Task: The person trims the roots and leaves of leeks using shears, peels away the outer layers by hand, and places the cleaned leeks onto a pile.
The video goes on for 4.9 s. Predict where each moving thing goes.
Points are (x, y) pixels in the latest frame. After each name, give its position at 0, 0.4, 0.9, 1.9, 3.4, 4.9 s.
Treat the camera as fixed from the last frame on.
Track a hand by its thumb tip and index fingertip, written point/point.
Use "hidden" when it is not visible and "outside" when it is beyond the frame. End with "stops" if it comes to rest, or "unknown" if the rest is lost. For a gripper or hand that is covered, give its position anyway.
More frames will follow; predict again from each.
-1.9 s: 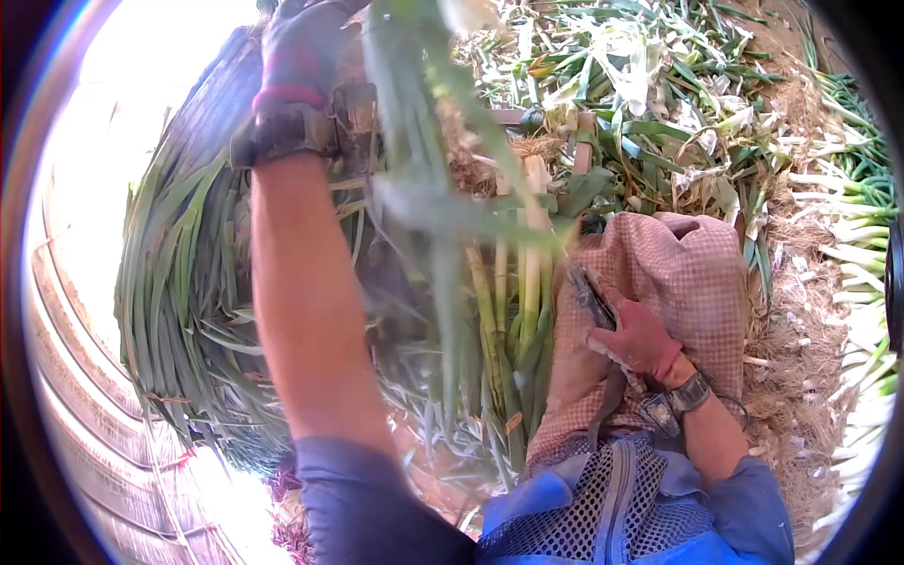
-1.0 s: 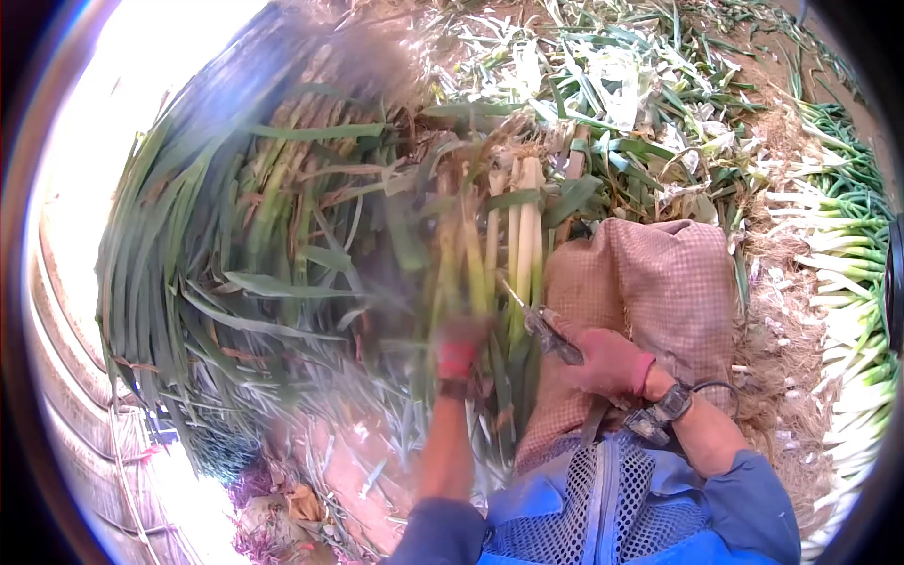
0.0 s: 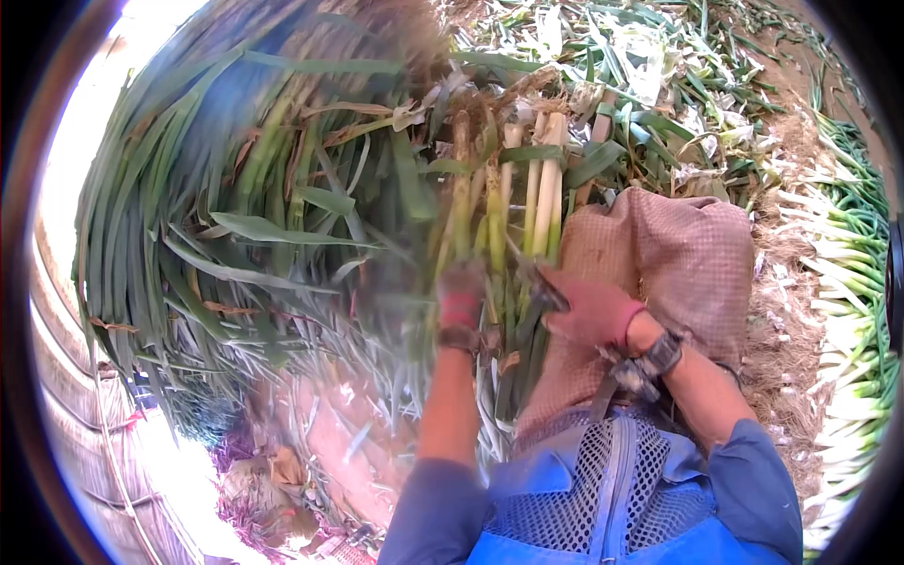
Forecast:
metal shears: (540, 282) (516, 187) (536, 233) (561, 312) (545, 319) (531, 303)
long leek: (496, 237) (496, 226) (499, 213) (486, 256) (491, 251) (495, 262)
left hand: (479, 255)/(476, 260) (484, 255)/(477, 261) (478, 228)/(478, 226) (358, 108)/(388, 97) (505, 288)/(483, 285) (471, 271)/(461, 267)
right hand: (554, 317)/(548, 265) (527, 218)/(527, 173) (552, 266)/(548, 219) (572, 340)/(560, 286) (557, 348)/(545, 292) (544, 336)/(537, 280)

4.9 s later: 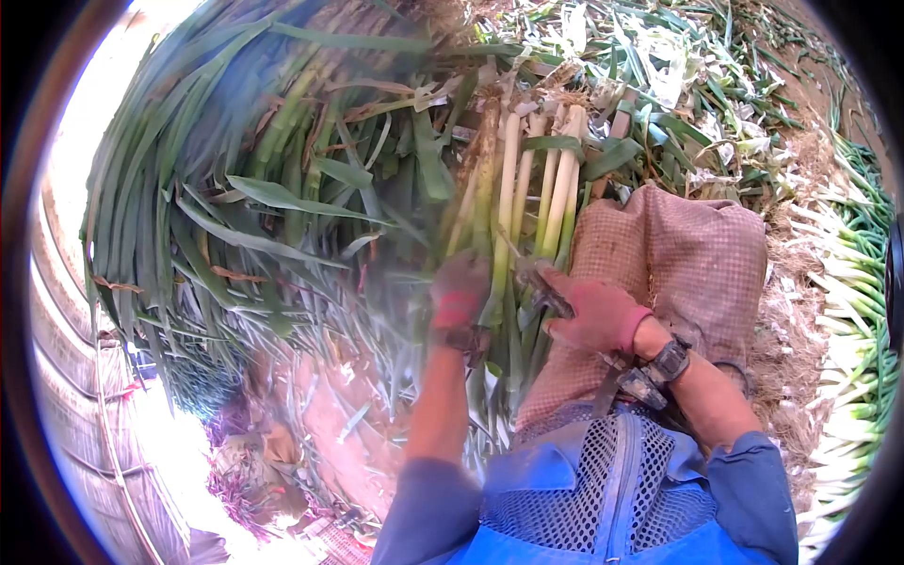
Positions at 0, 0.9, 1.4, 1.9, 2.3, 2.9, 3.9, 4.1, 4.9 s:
metal shears: (542, 288) (516, 164) (567, 244) (541, 327) (541, 307) (537, 233) (550, 250) (566, 265) (602, 270)
thick leek: (482, 226) (487, 220) (488, 233) (483, 235) (487, 242) (486, 240) (478, 235) (456, 213) (491, 215)
left hand: (484, 254)/(473, 250) (484, 249)/(480, 249) (491, 261)/(483, 254) (492, 273)/(458, 240) (496, 277)/(462, 234) (491, 280)/(475, 256) (483, 279)/(482, 259) (459, 251)/(459, 229) (495, 243)/(471, 219)
right hand: (553, 321)/(550, 266) (530, 194)/(528, 152) (572, 268)/(570, 215) (556, 361)/(544, 294) (546, 339)/(544, 275) (543, 269)/(548, 221) (558, 282)/(555, 228) (572, 296)/(567, 239) (607, 306)/(607, 246)

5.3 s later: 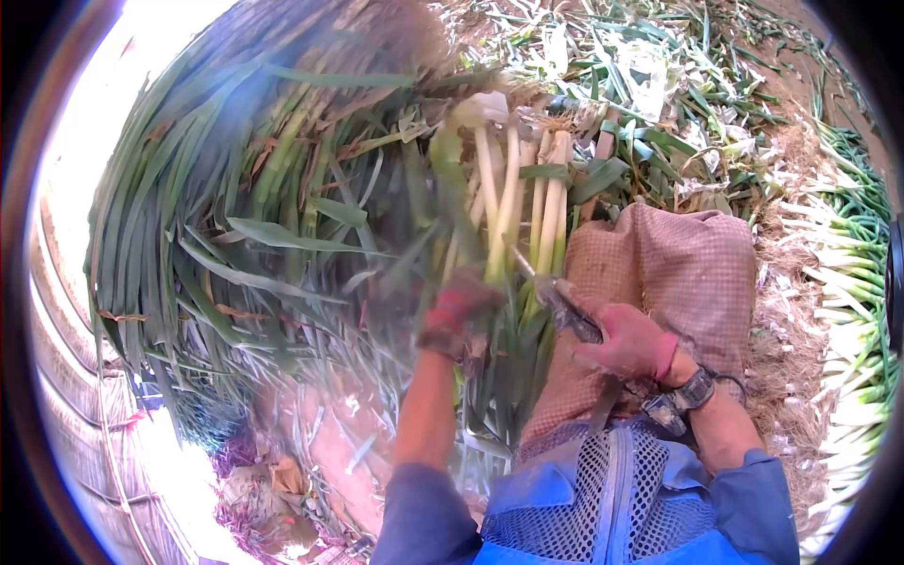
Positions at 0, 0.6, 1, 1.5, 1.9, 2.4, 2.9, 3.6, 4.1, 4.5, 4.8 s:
metal shears: (565, 308) (552, 252) (545, 283) (538, 287) (543, 289) (542, 287) (541, 286) (546, 289) (546, 293) (542, 304) (537, 307)
thick leek: (499, 251) (544, 268) (508, 244) stops
slender leek: hidden hidden hidden hidden hidden hidden hidden (466, 280) (485, 263) (486, 254) (483, 256)
peeled leek skins and leaves: hidden (465, 186) (465, 186) (458, 190) (390, 71) hidden hidden hidden hidden hidden hidden
left hand: (507, 292)/(501, 272) (561, 317)/(547, 310) (490, 272)/(468, 276) (514, 277)/(496, 273) (375, 79)/(372, 70) (431, 208)/(426, 212) (434, 236)/(430, 223) (440, 300)/(440, 302) (490, 282)/(486, 280) (493, 283)/(478, 284) (493, 283)/(475, 282)
right hand: (574, 340)/(566, 275) (560, 280)/(560, 219) (552, 316)/(551, 259) (544, 319)/(543, 269) (550, 318)/(548, 266) (551, 316)/(549, 264) (552, 317)/(552, 264) (554, 325)/(552, 269) (552, 325)/(552, 269) (550, 333)/(543, 276) (539, 337)/(535, 282)

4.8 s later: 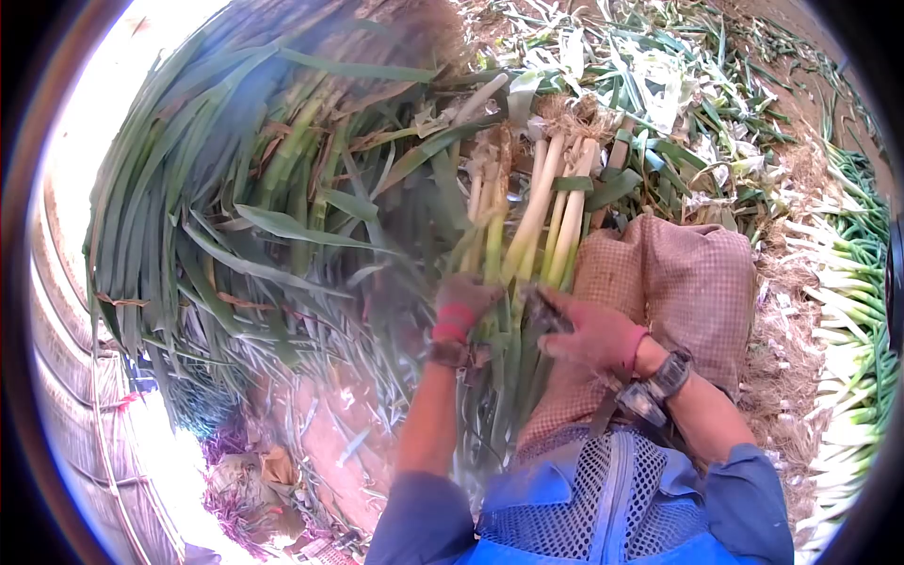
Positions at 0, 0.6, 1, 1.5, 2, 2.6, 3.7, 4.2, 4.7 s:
metal shears: (547, 312) (534, 211) (537, 261) (554, 342) (543, 293) (536, 265) (544, 259) (551, 329) (554, 291)
slender leek: (493, 257) (498, 252) (496, 250) (493, 261) (493, 261) (486, 249) (508, 274) (484, 277) (503, 283)
left hand: (502, 285)/(483, 283) (506, 286)/(489, 286) (506, 290)/(490, 289) (499, 301)/(482, 281) (495, 296)/(469, 271) (491, 293)/(474, 268) (520, 337)/(510, 325) (486, 326)/(477, 310) (499, 345)/(490, 333)
right hand: (548, 342)/(546, 287) (539, 240)/(543, 199) (546, 287)/(546, 238) (565, 371)/(557, 309) (547, 324)/(544, 270) (542, 296)/(543, 242) (548, 290)/(554, 238) (561, 360)/(563, 299) (554, 331)/(561, 278)

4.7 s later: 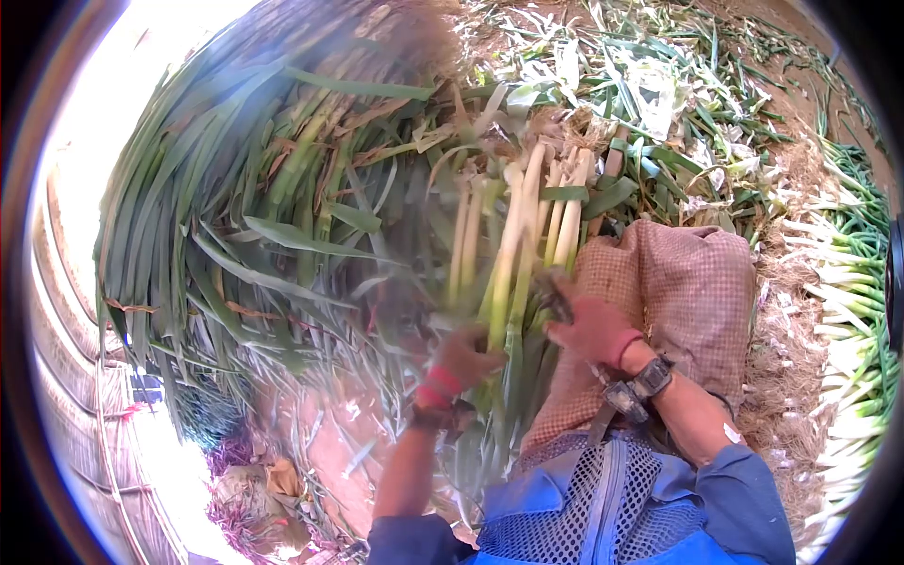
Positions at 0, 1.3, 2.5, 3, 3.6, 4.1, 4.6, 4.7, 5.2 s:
metal shears: (552, 297) (492, 347) (509, 277) (508, 295) (501, 295) (512, 350) (552, 326) (561, 318) (561, 336)
slender leek: (501, 290) (496, 314) (496, 314) (496, 314) (496, 314) (496, 314) (496, 314) hidden hidden
pair of leeks: (462, 268) (454, 290) (464, 274) (458, 277) (449, 302) (451, 307) (479, 286) (492, 283) (496, 292)
left hand: (500, 352)/(491, 340) (485, 338)/(484, 331) (476, 301)/(458, 292) (472, 310)/(466, 312) (453, 333)/(444, 329) (459, 337)/(456, 323) (488, 313)/(476, 296) (506, 309)/(486, 289) (503, 326)/(495, 317)
right hand: (552, 335)/(558, 284) (500, 364)/(501, 318) (518, 302)/(522, 251) (517, 320)/(515, 270) (508, 320)/(509, 272) (531, 379)/(521, 326) (557, 354)/(556, 298) (564, 351)/(565, 296) (568, 363)/(566, 309)

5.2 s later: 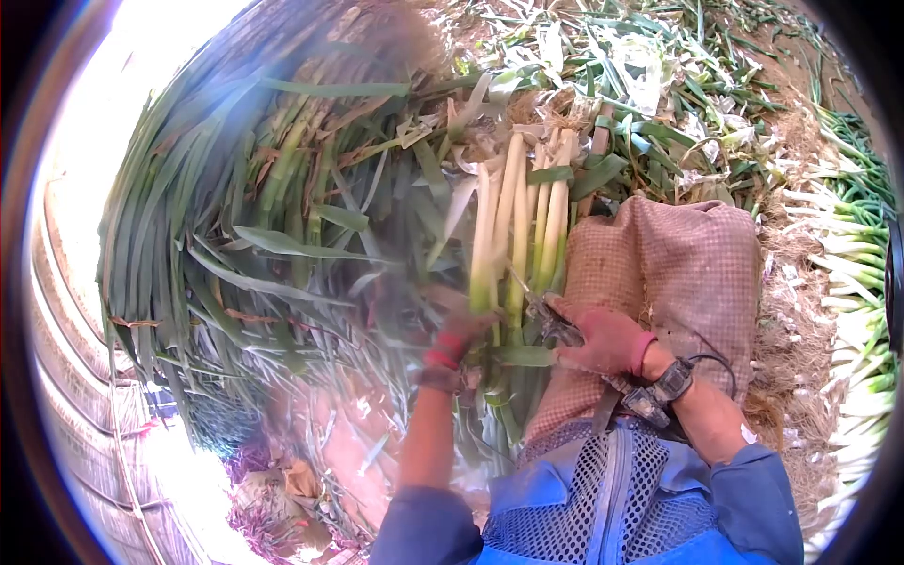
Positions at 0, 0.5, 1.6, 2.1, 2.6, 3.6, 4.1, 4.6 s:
metal shears: (552, 321) (543, 272) (649, 249) hidden hidden hidden hidden hidden
bunch of peeled leeks: (544, 229) (544, 229) (544, 229) (544, 229) (547, 226) (535, 221) (553, 234) (586, 259)
pair of leeks: (483, 280) (481, 279) (480, 266) (500, 263) (493, 236) hidden hidden hidden
left hand: (497, 313)/(490, 305) (492, 307)/(507, 308) (491, 290)/(501, 293) (516, 292)/(516, 288) (515, 248)/(498, 232) (529, 254)/(527, 249) (557, 294)/(546, 281) (571, 350)/(554, 326)
right hand: (561, 347)/(557, 292) (550, 306)/(551, 251) (649, 301)/(658, 228) (646, 242)/(656, 204) (554, 213)/(573, 203) (551, 205)/(554, 203) (577, 225)/(562, 211) (685, 269)/(651, 228)

